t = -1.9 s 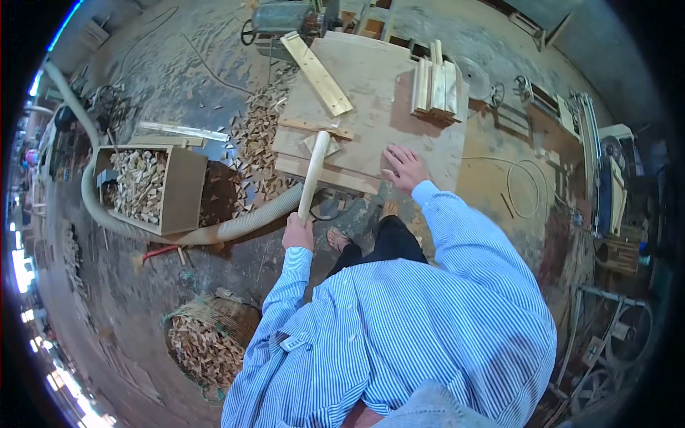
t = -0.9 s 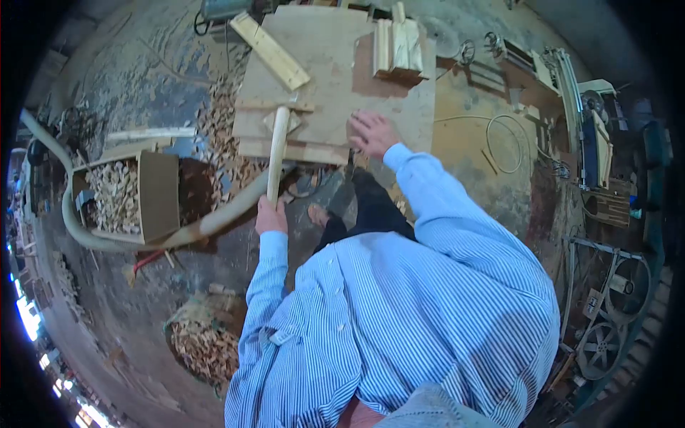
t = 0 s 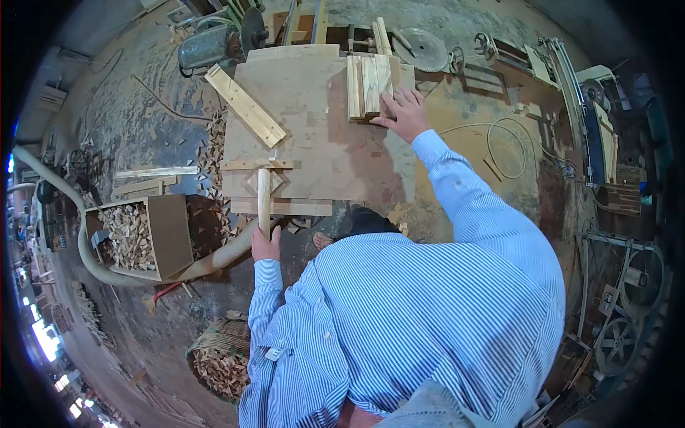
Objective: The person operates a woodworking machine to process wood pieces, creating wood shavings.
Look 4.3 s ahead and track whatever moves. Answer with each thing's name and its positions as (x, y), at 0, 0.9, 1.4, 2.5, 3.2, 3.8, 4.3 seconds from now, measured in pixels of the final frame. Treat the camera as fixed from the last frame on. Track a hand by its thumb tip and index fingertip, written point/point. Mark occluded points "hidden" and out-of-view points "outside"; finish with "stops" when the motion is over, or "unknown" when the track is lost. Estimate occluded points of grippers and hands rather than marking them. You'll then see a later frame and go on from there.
plywood sliding saw table with wooden handle: (316, 128) (294, 131) (292, 127) (290, 99) (296, 83) (290, 105) (290, 105)
short pale wood strip: (384, 81) (279, 93) (248, 88) (248, 62) (252, 51) (251, 72) (244, 66)
left hand: (278, 228)/(258, 223) (273, 215)/(262, 222) (267, 205)/(263, 217) (268, 175)/(261, 190) (269, 157)/(262, 172) (267, 186)/(261, 199) (267, 184)/(262, 199)
right hand: (376, 119)/(384, 93) (294, 109)/(299, 103) (256, 97)/(260, 94) (251, 68)/(256, 67) (258, 57)/(261, 51) (255, 78)/(259, 74) (247, 71)/(251, 68)

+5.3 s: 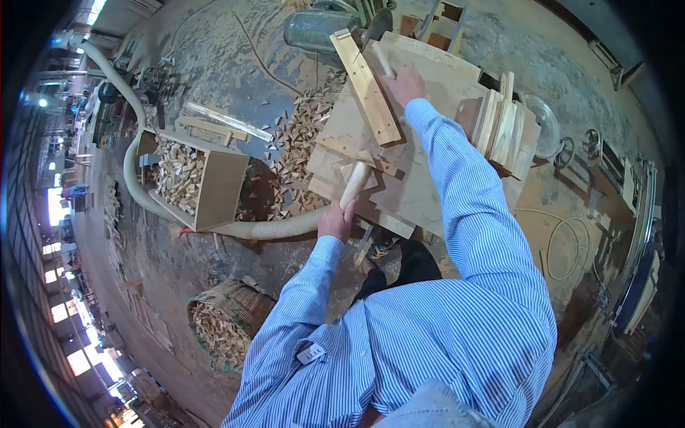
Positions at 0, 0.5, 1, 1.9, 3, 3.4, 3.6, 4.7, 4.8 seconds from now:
plywood sliding saw table with wooden handle: (412, 131) (397, 154) (400, 151) (414, 124) (400, 151) (407, 134) (412, 124) (387, 166) (386, 173)
short pale wood strip: (383, 61) (362, 79) (363, 69) (394, 56) (360, 69) (366, 55) (372, 47) hidden hidden
left hand: (353, 203)/(340, 209) (341, 228)/(328, 234) (343, 224)/(331, 230) (357, 196)/(342, 203) (342, 225)/(331, 232) (351, 207)/(338, 214) (357, 196)/(344, 206) (337, 230)/(329, 234) (334, 235)/(327, 238)
right hand: (387, 75)/(396, 71) (363, 88)/(368, 86) (361, 77)/(366, 77) (385, 55)/(394, 53) (360, 68)/(365, 72) (368, 55)/(371, 58) (373, 47)/(376, 50) (430, 124)/(431, 120) (410, 126)/(408, 119)

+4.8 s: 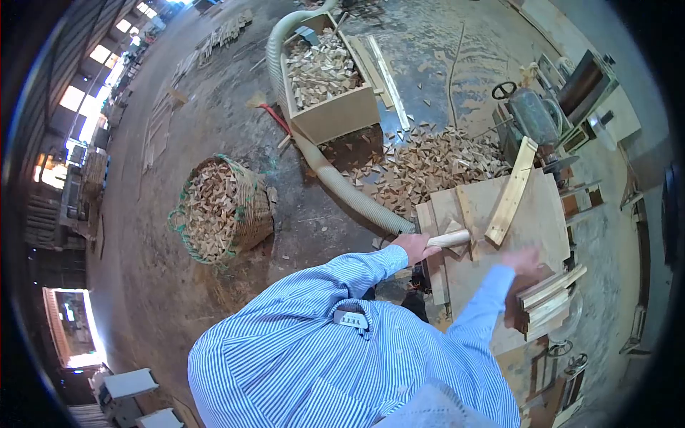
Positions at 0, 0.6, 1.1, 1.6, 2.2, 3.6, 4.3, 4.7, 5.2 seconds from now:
plywood sliding saw table with wooden handle: (508, 251) (490, 267) (492, 267) (492, 267) (494, 251) (532, 240) (511, 245) (510, 243) (527, 241)
short pale wood strip: (549, 306) (549, 306) (538, 318) (529, 253) (522, 185) (554, 181) (536, 184) (537, 175) (550, 175)
left hand: (439, 249)/(424, 245) (417, 254)/(406, 249) (421, 253)/(406, 245) (420, 253)/(407, 245) (421, 253)/(405, 246) (471, 239)/(455, 232) (442, 247)/(427, 240) (443, 247)/(426, 240) (464, 241)/(448, 234)
right hand: (538, 241)/(537, 236) (427, 260)/(449, 247) (518, 326)/(524, 335) (517, 269)/(519, 275) (517, 195)/(519, 196) (552, 188)/(553, 187) (532, 193)/(531, 197) (535, 185)/(534, 187) (550, 180)/(550, 181)

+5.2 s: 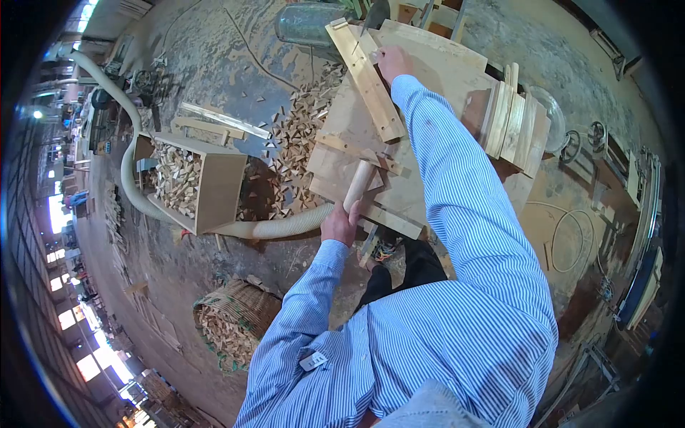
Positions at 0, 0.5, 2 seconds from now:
short pale wood strip: (369, 47) (396, 54) (368, 43)
right hand: (373, 52)/(377, 51) (385, 56)/(393, 51) (370, 45)/(375, 48)

